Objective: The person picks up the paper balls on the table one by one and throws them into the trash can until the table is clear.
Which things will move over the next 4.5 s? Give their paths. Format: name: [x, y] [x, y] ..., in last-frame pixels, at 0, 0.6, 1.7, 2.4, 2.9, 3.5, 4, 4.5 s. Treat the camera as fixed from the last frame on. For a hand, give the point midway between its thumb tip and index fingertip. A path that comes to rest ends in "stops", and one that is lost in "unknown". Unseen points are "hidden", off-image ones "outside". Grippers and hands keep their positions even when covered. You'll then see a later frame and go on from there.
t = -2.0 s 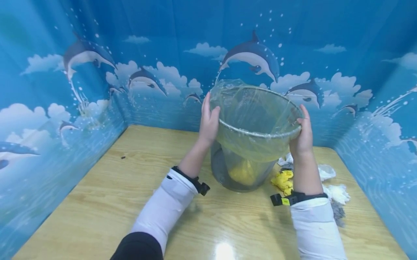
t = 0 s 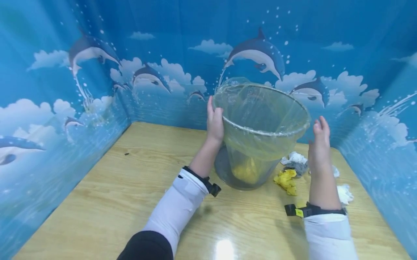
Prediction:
yellow paper ball: [286, 181] [286, 181] [284, 179] [284, 182] [286, 181] [287, 181] [289, 176] [297, 163]
right hand: [319, 118] [298, 140] [281, 180] [282, 185] [286, 183] [287, 182] [287, 180] [292, 166]

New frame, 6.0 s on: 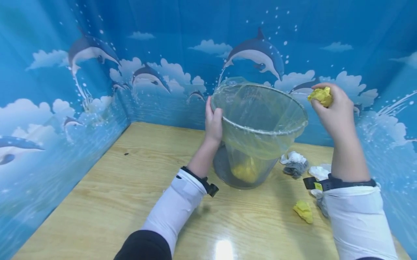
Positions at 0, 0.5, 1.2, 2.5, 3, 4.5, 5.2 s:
yellow paper ball: [321, 96] [289, 98] hidden hidden hidden hidden hidden
yellow paper ball: [303, 211] [303, 211] [303, 211] [303, 211] [303, 211] [299, 209] [298, 201]
right hand: [313, 91] [280, 95] [272, 97] [301, 151] [297, 186] [299, 213] [296, 203]

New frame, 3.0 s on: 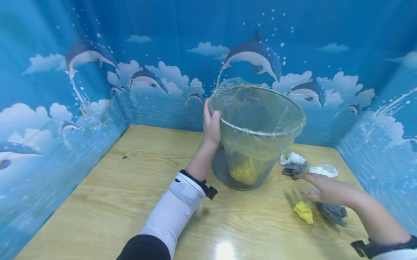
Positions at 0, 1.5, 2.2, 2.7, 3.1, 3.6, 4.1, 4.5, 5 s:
yellow paper ball: [304, 212] [298, 210] [297, 202] [304, 181] [319, 154] [334, 119] [313, 101] [291, 101] [286, 100]
right hand: [297, 186] [299, 213] [295, 204] [299, 183] [311, 153] [326, 115] [306, 97] [284, 98] [278, 97]

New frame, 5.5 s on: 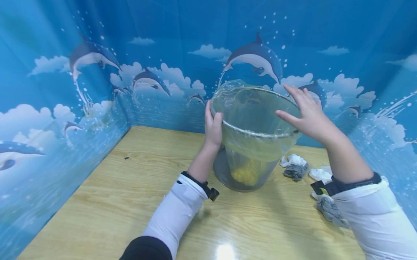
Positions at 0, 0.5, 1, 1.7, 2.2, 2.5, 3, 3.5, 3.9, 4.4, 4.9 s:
gray paper ball: [330, 211] [330, 211] [330, 211] [330, 211] [330, 211] [330, 211] [328, 210] [328, 213] [325, 214] [324, 206] [323, 198]
right hand: [280, 97] [305, 94] [327, 105] [317, 156] [323, 180] [328, 194] [324, 208] [321, 208] [320, 215] unknown

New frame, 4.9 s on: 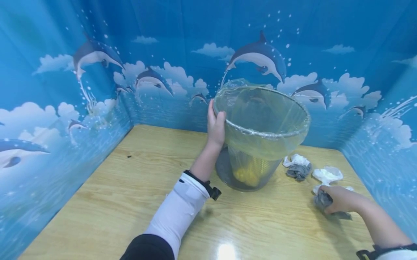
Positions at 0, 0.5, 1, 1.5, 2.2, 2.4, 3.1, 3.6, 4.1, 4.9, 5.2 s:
gray paper ball: [326, 197] [324, 188] [328, 164] [332, 135] [324, 94] [316, 89] [290, 88] hidden hidden hidden hidden

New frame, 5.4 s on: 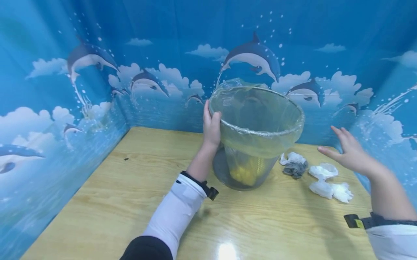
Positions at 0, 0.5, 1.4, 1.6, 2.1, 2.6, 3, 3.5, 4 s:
white paper ball: [321, 188] [321, 188] [317, 188] [317, 188] [318, 189] [315, 190] [316, 189] [318, 180] [326, 159]
right hand: [325, 135] [321, 166] [313, 188] [312, 190] [314, 191] [311, 192] [312, 191] [314, 183] [317, 161]

